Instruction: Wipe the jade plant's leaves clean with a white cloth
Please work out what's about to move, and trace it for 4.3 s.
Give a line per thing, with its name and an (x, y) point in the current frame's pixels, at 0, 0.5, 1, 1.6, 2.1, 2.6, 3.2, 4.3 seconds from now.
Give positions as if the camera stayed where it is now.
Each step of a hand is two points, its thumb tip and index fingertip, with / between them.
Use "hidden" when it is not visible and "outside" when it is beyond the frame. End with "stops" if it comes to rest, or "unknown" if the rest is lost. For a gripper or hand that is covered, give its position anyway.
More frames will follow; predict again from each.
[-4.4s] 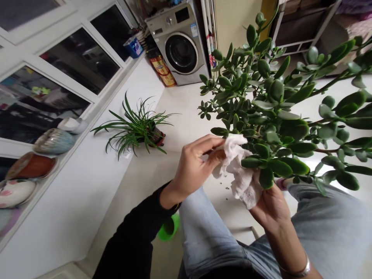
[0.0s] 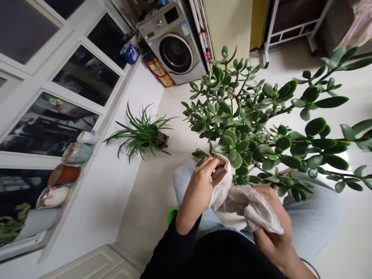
white cloth: (241, 198) (244, 197) (244, 198) (244, 199) (241, 231) (277, 204) (248, 185) (249, 187)
left hand: (224, 171)/(228, 170) (228, 173)/(228, 170) (229, 176)/(232, 172) (221, 173)/(226, 176) (203, 193)/(201, 187) (230, 206)/(237, 211) (234, 181)/(241, 172) (235, 185)/(239, 172)
right hand: (251, 212)/(244, 200) (254, 210)/(248, 198) (255, 211)/(249, 197) (257, 213)/(251, 204) (267, 263)/(253, 248) unknown

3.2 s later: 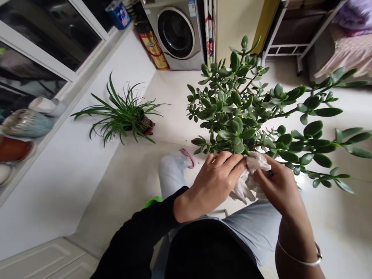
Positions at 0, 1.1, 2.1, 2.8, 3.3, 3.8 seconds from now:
left hand: (239, 170)/(246, 163) (241, 173)/(244, 162) (239, 174)/(249, 159) (235, 170)/(251, 159) (237, 171)/(238, 164) (237, 170)/(236, 165)
right hand: (254, 168)/(246, 161) (256, 170)/(247, 163) (258, 171)/(248, 161) (258, 171)/(249, 159) (257, 169)/(252, 169) (253, 158)/(260, 177)

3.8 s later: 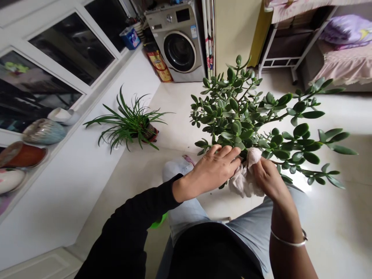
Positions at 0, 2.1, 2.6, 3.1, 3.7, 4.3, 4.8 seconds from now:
white cloth: (246, 174) (269, 216) (262, 182) (257, 160) (254, 155) (251, 157) (246, 152)
left hand: (236, 164)/(235, 161) (211, 198)/(226, 180) (239, 183)/(263, 169) (219, 149)/(226, 147) (221, 141)/(235, 141) (218, 138)/(231, 140) (222, 139)/(232, 138)

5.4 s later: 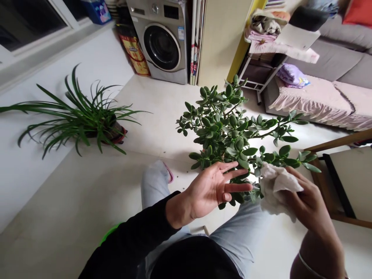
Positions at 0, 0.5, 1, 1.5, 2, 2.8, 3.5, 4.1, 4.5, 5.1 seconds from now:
white cloth: (278, 188) (249, 176) (245, 169) (245, 165) (243, 165) (249, 166) (250, 170) (260, 176) (254, 172) (254, 170)
left hand: (229, 164)/(242, 163) (230, 163)/(244, 162) (230, 169)/(238, 160) (230, 159)/(236, 143) (233, 157)/(237, 144) (240, 158)/(240, 152) (240, 160)/(240, 155) (237, 163)/(241, 147) (237, 163)/(243, 150) (240, 163)/(245, 151)
right hand: (274, 185)/(276, 194) (249, 174)/(243, 173) (254, 170)/(242, 162) (253, 164)/(249, 162) (252, 161)/(248, 165) (256, 163)/(248, 157) (262, 171)/(250, 165) (264, 166)/(265, 171) (248, 164)/(247, 160) (257, 164)/(253, 167)

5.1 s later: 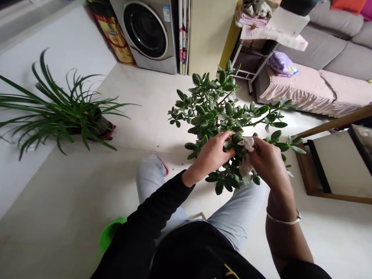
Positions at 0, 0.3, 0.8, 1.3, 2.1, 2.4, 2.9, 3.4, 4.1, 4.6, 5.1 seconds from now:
white cloth: (246, 155) (250, 156) (260, 170) (245, 160) (247, 162) (247, 163) (249, 164) (248, 164) (239, 156) (239, 158) (241, 159)
left hand: (233, 149)/(238, 138) (234, 149)/(238, 138) (228, 146)/(232, 137) (227, 146)/(230, 136) (228, 142)/(231, 132) (221, 152)/(222, 144) (228, 172)/(222, 152) (233, 176)/(228, 149) (230, 171)/(225, 145) (230, 173)/(226, 147) (231, 173)/(230, 148)
right hand: (249, 149)/(246, 152) (251, 146)/(254, 148) (263, 164)/(258, 159) (238, 154)/(237, 154) (242, 158)/(238, 155) (242, 158)/(242, 158) (243, 159)/(242, 157) (240, 160)/(241, 159) (233, 157)/(234, 154) (231, 156)/(232, 153) (240, 159)/(236, 157)

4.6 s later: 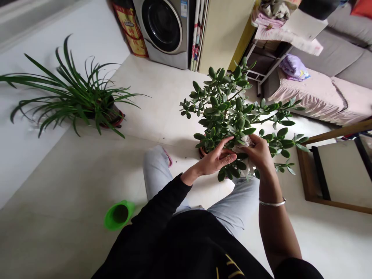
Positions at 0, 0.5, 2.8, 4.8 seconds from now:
white cloth: (245, 148) (247, 148) (204, 177) (200, 154)
right hand: (238, 145)/(239, 143) (247, 148)/(243, 147) (217, 201)/(195, 181) (257, 168)/(259, 152)

